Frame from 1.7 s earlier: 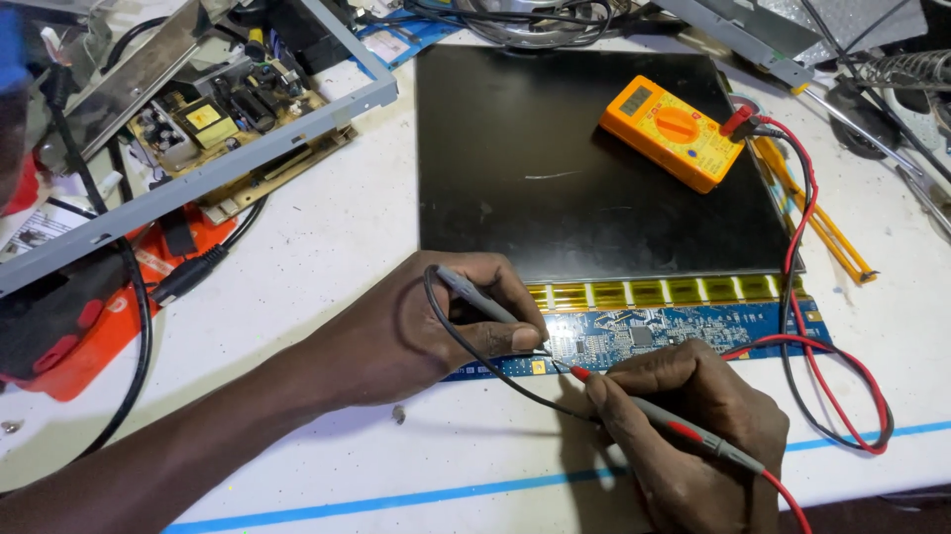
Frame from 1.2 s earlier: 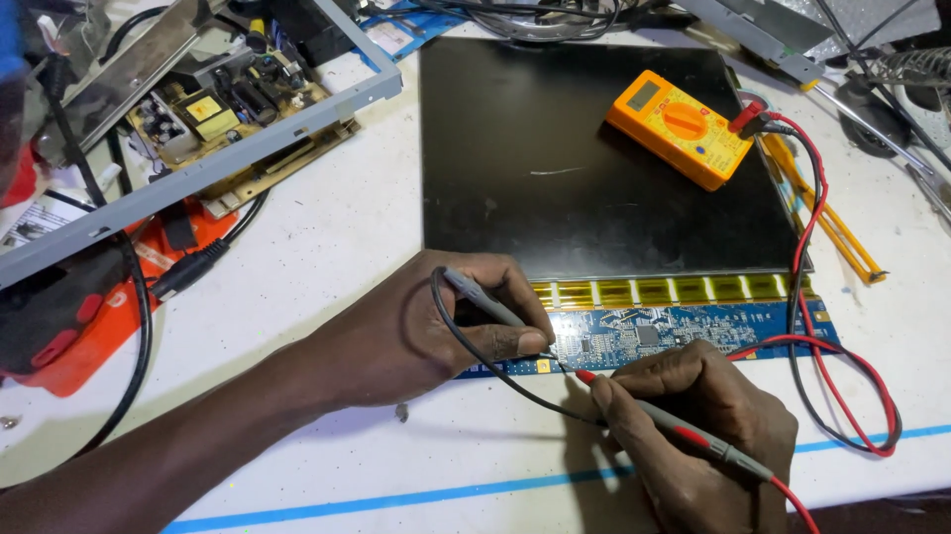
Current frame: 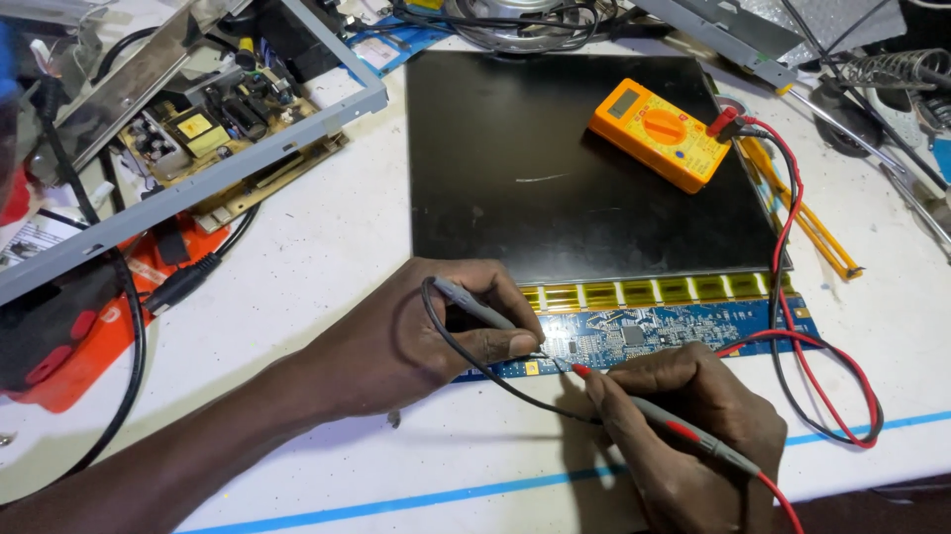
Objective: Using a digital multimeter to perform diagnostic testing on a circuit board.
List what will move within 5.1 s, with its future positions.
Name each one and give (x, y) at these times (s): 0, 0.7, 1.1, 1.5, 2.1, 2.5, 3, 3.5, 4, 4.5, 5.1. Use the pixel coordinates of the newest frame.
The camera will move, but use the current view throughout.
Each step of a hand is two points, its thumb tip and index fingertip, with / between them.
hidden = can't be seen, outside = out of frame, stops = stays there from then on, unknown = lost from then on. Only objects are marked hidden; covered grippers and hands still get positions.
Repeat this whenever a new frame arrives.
right hand: (592, 375)/(616, 391) (597, 366)/(611, 373) (593, 372)/(601, 374) (588, 374)/(601, 376) (593, 368)/(610, 383) (590, 369)/(604, 382) (590, 377)/(596, 377) (596, 370)/(611, 389) (596, 368)/(607, 386) (594, 373)/(604, 386) (599, 368)/(613, 390)

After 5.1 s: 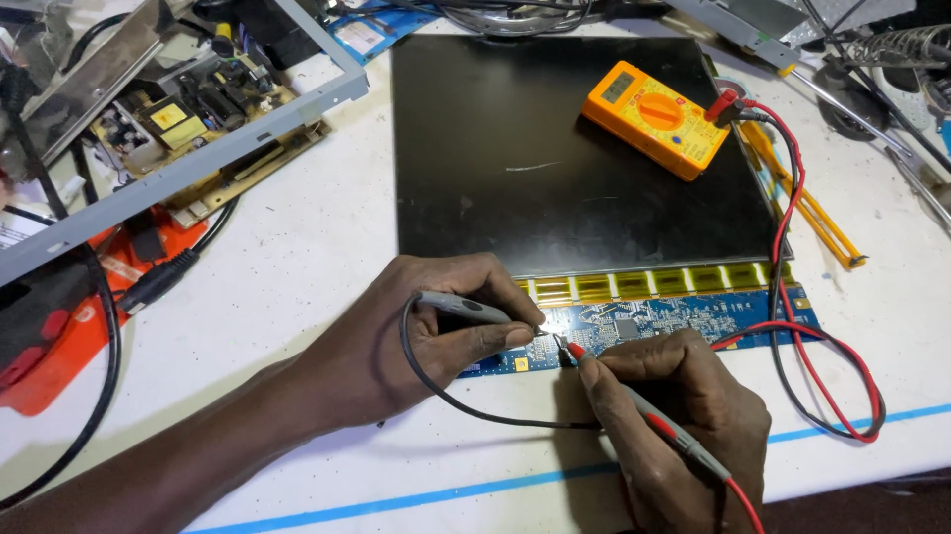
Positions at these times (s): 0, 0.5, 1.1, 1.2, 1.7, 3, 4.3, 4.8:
grey test probe with black lead: (471, 310) (471, 312) (473, 312) (474, 311) (476, 316) (383, 213) (413, 205) (412, 219)
grey and red test probe with red lead: (651, 415) (650, 415) (650, 415) (644, 412) (645, 420) (719, 381) (667, 233) (663, 263)
left hand: (535, 332)/(538, 336) (536, 331)/(541, 334) (537, 337)/(539, 337) (538, 337)/(540, 336) (541, 345)/(544, 337) (446, 196)/(462, 172) (470, 231)/(462, 174) (473, 232)/(467, 185)
right hand: (591, 364)/(604, 386) (587, 363)/(603, 379) (585, 368)/(600, 381) (583, 365)/(594, 378) (588, 370)/(606, 389) (662, 319)/(648, 304) (648, 263)/(607, 216) (652, 287)/(614, 255)

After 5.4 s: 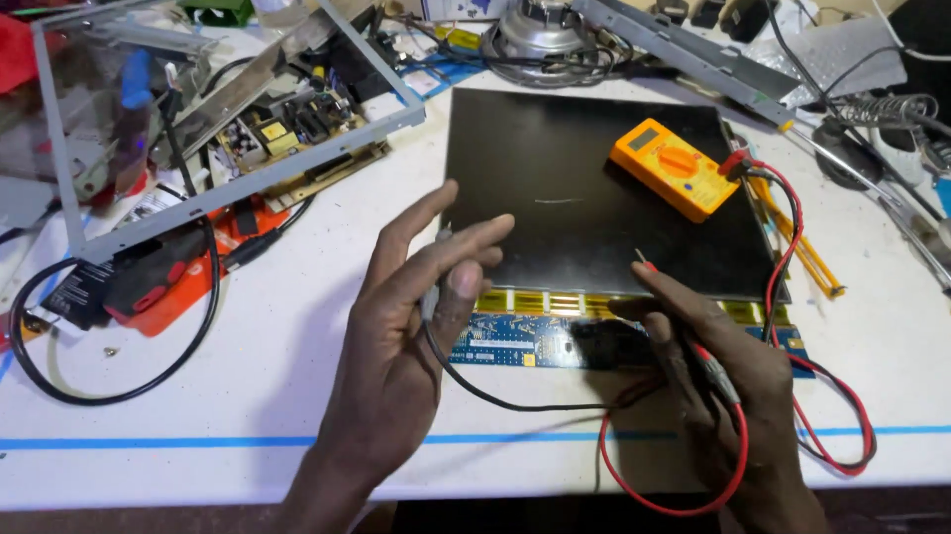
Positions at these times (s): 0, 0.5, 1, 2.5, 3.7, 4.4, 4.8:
grey test probe with black lead: (434, 285) (478, 372) (510, 381) (544, 413) stops
grey and red test probe with red lead: (698, 350) (680, 408) (674, 399) (679, 414) stops
left hand: (472, 270)/(504, 222) (521, 366)/(545, 324) (549, 373)/(544, 332) (582, 390)/(581, 364) (588, 390)/(586, 371) (583, 392)/(585, 373) (589, 396)/(583, 368)
right hand: (655, 327)/(643, 271) (638, 376)/(648, 363) (634, 380)/(639, 365) (642, 389)/(638, 377) (645, 390)/(630, 383) (646, 390)/(633, 388) (645, 387)/(640, 388)

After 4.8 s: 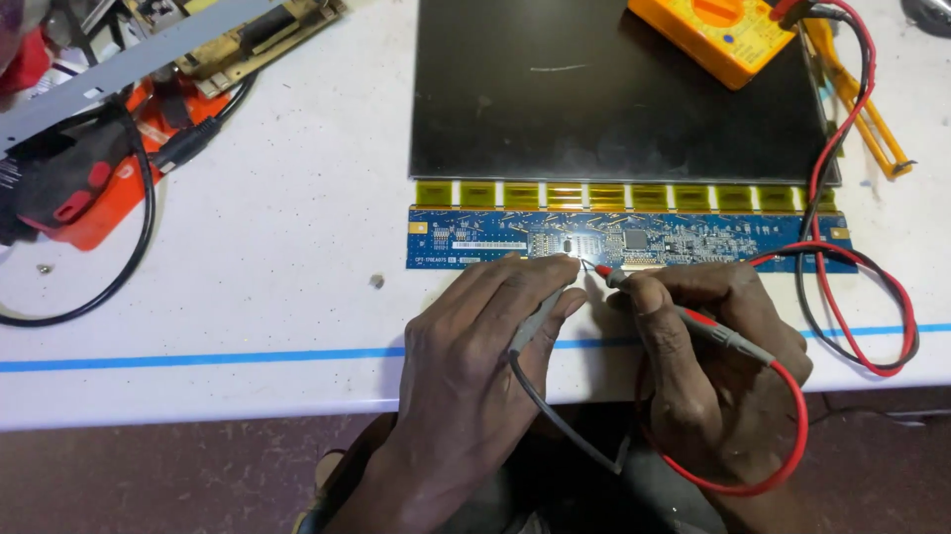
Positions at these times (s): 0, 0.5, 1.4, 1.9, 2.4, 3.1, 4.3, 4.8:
grey and red test probe with red lead: (688, 316) (688, 316) (684, 319) (685, 318) (681, 341) (689, 332) (682, 337) (680, 335)
right hand: (652, 284)/(646, 286) (649, 284)/(642, 278) (646, 283)/(632, 280) (645, 277)/(634, 287) (633, 296)/(641, 306) (645, 281)/(645, 300) (638, 289)/(638, 303) (638, 290)/(640, 305)

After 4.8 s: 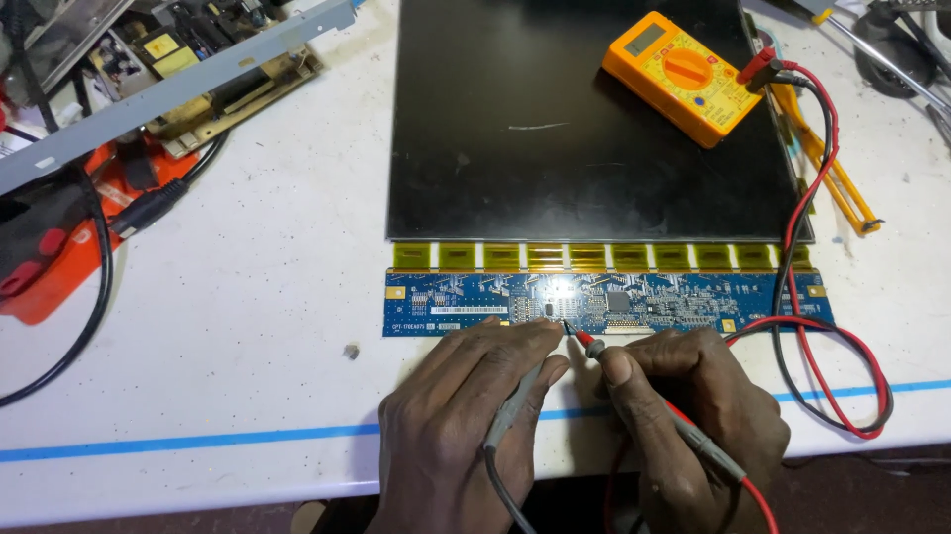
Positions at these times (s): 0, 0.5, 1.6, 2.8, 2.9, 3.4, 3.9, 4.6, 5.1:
orange digital multimeter: (682, 79) (682, 79) (682, 79) (682, 79) (682, 79) (682, 79) (682, 79) (675, 101) (661, 158)
grey and red test probe with red lead: (661, 406) (661, 408) (662, 402) (662, 405) (657, 405) (651, 405) (709, 374) (788, 105) (770, 193)
right hand: (616, 358)/(619, 371) (614, 360)/(619, 375) (618, 351)/(623, 362) (617, 356)/(617, 364) (614, 357)/(617, 363) (606, 361)/(609, 370) (665, 300)/(658, 296) (699, 168)/(734, 91) (668, 228)/(722, 151)

